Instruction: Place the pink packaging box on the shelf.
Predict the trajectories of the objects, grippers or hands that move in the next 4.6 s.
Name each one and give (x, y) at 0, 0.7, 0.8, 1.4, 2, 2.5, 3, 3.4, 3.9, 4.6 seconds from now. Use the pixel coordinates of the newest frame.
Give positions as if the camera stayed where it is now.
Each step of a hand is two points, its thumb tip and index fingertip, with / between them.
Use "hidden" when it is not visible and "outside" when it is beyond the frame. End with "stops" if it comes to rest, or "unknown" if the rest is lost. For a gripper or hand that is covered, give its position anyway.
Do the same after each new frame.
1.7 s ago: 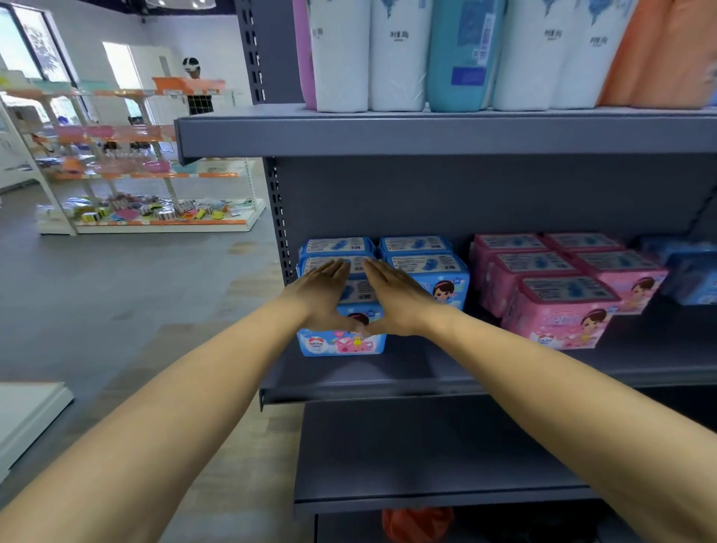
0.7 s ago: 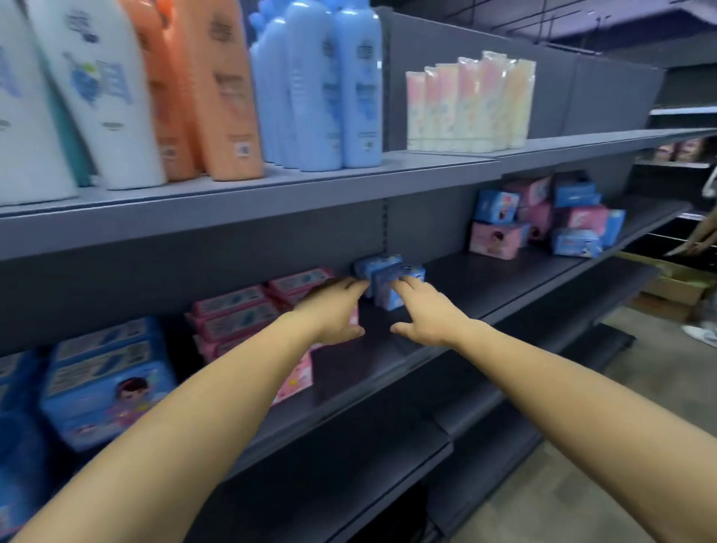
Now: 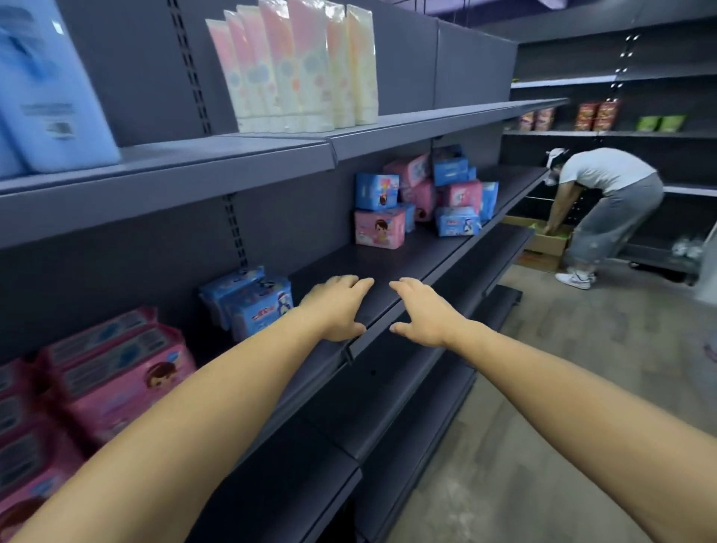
blue pack with cartoon girl: (376, 191) (376, 191) (376, 191) (376, 191) (384, 193) (380, 195) (368, 192) (357, 199) (353, 242) (356, 259)
left hand: (366, 325)/(371, 271) (370, 264)/(368, 232) (373, 256)/(369, 227) (384, 218)/(374, 188) (385, 190)/(365, 180) (378, 194)/(361, 185) (364, 203)/(343, 179) (347, 184)/(331, 190) (321, 235)/(325, 229) (333, 270)/(313, 242)
right hand: (389, 325)/(391, 278) (397, 264)/(401, 238) (396, 257)/(398, 230) (400, 220)/(404, 200) (390, 197)/(394, 196) (392, 193)/(390, 188) (392, 170)/(382, 183) (386, 178)/(370, 197) (374, 202)/(365, 219) (372, 254)/(359, 223)

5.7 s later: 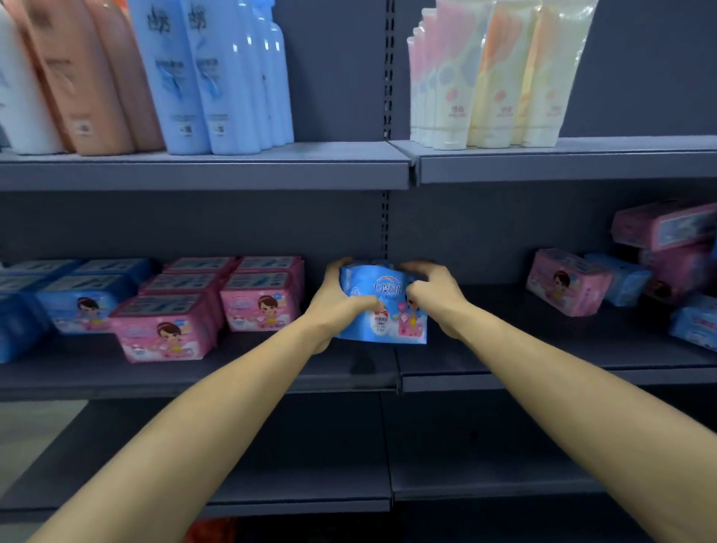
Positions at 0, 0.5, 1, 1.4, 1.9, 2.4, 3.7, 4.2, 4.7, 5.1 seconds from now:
blue pack with cartoon girl: (383, 305) (172, 327) outside outside outside outside outside stops
left hand: (381, 304)/(356, 261) (196, 326)/(178, 273) outside outside (2, 343)/(5, 309) (9, 336)/(17, 311) (28, 336)/(48, 284) (37, 335)/(54, 284) (29, 343)/(58, 288) (38, 341)/(59, 283)
right hand: (414, 296)/(394, 270) (241, 319)/(243, 283) (54, 348)/(42, 325) (10, 352)/(14, 331) (60, 327)/(65, 307) (64, 331)/(69, 303) (53, 327)/(105, 281) (60, 332)/(97, 280) (60, 327)/(96, 280) (60, 328)/(87, 282)

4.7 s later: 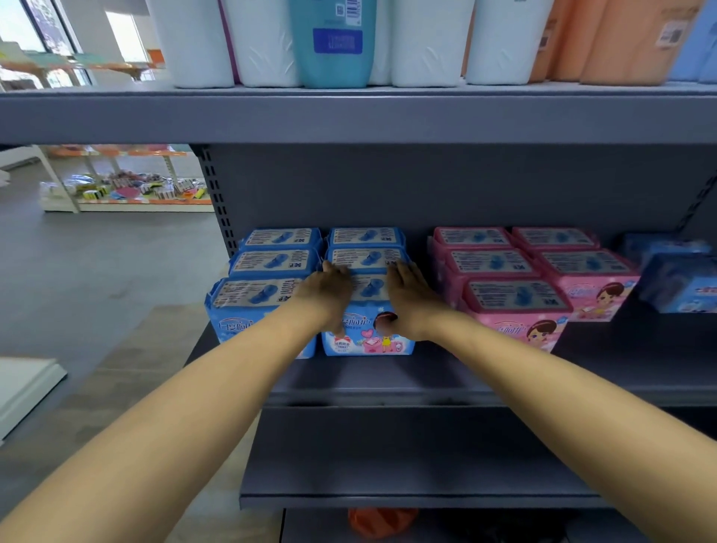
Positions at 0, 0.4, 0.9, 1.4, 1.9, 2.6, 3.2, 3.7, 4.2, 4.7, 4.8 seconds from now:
left hand: (342, 338)/(341, 267) (346, 335)/(344, 262) (349, 334)/(348, 257) (317, 344)/(324, 249) (241, 339)/(241, 256) (256, 337)/(246, 256) (279, 343)/(275, 259) (354, 331)/(346, 257) (355, 333)/(352, 254) (394, 327)/(382, 251) (420, 322)/(415, 248)
right hand: (374, 319)/(392, 259) (374, 320)/(383, 261) (375, 329)/(381, 257) (358, 345)/(373, 256) (283, 340)/(293, 254) (281, 333)/(296, 259) (317, 350)/(317, 257) (385, 335)/(390, 261) (382, 330)/(388, 258) (396, 332)/(410, 254) (416, 332)/(427, 251)

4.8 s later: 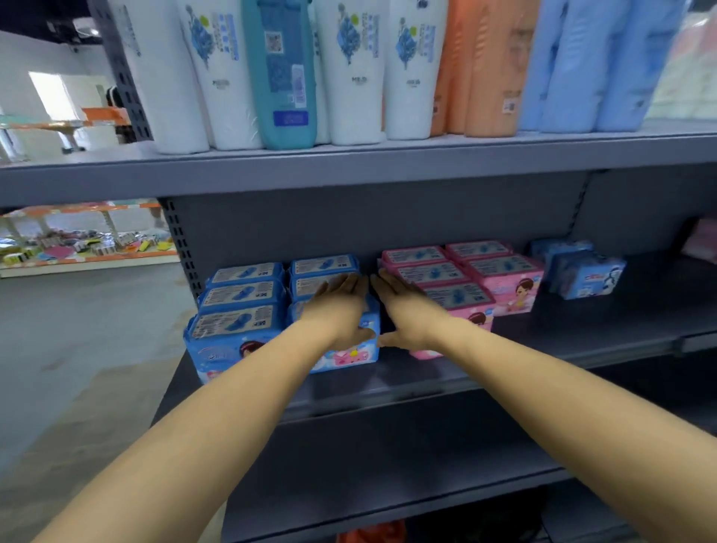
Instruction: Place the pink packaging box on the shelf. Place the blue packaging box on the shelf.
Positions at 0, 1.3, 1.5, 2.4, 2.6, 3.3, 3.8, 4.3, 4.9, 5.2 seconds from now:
pink pack with cartoon girl: (704, 241) (704, 241) (704, 241) (704, 241) (712, 251) (681, 252) (674, 241) (636, 225) (567, 255) (532, 291)
left hand: (376, 328)/(364, 269) outside outside outside outside outside/(702, 237) outside/(714, 231) (688, 222)/(670, 214) (636, 248)/(612, 246) (607, 286)/(547, 255)
right hand: (373, 338)/(373, 270) outside outside outside outside outside outside (711, 227)/(697, 202) (640, 259)/(623, 216) (601, 294)/(585, 248)

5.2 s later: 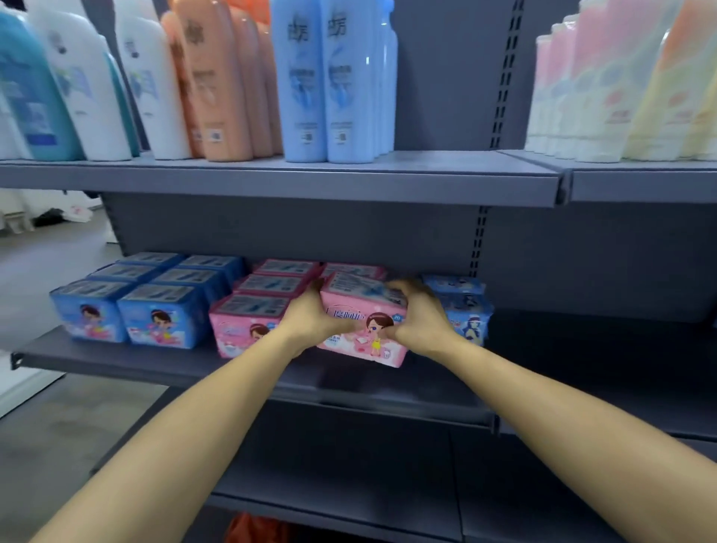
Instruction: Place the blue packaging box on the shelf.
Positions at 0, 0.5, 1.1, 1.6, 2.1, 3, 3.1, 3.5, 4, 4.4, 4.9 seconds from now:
pink pack with cartoon girl: (365, 321) (337, 347) (334, 341) (336, 337) (337, 336) (334, 335) (334, 335) (335, 333) stops
left hand: (366, 324)/(336, 282) (320, 351)/(306, 305) (315, 342)/(308, 303) (317, 343)/(307, 294) (315, 348)/(320, 300) (310, 348)/(317, 300) (310, 347)/(319, 298) (311, 347)/(324, 285) (312, 344)/(324, 285) (331, 351)/(337, 279) (446, 351)/(461, 285)
right hand: (377, 334)/(386, 283) (347, 358)/(349, 308) (344, 352)/(354, 302) (345, 348)/(353, 299) (345, 344)/(361, 293) (343, 344)/(354, 298) (343, 343)/(353, 296) (342, 341)/(354, 289) (339, 338)/(354, 290) (342, 344)/(361, 284) (450, 338)/(469, 284)

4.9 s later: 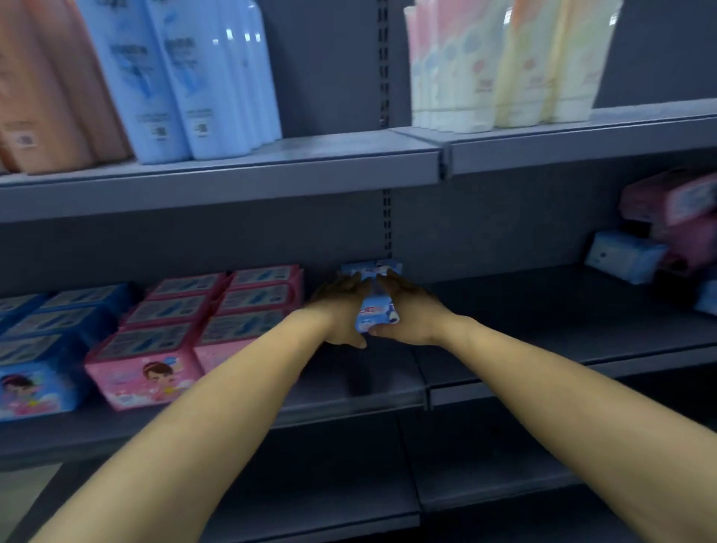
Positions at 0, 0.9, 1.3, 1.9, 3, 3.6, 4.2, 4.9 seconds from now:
small light blue pack: (708, 297) (708, 297) (708, 297) (716, 317) (595, 308) (493, 315) (415, 332) (395, 339)
left hand: (366, 343)/(369, 272) (666, 327)/(657, 277) (683, 295)/(653, 255) outside/(684, 273) (623, 271)/(608, 291) (492, 277)/(490, 297) (395, 293)/(399, 314) (390, 318)/(384, 324)
right hand: (366, 329)/(376, 270) (691, 314)/(705, 275) outside outside (641, 281)/(645, 286) (528, 275)/(527, 283) (439, 294)/(437, 295) (422, 312)/(424, 314)

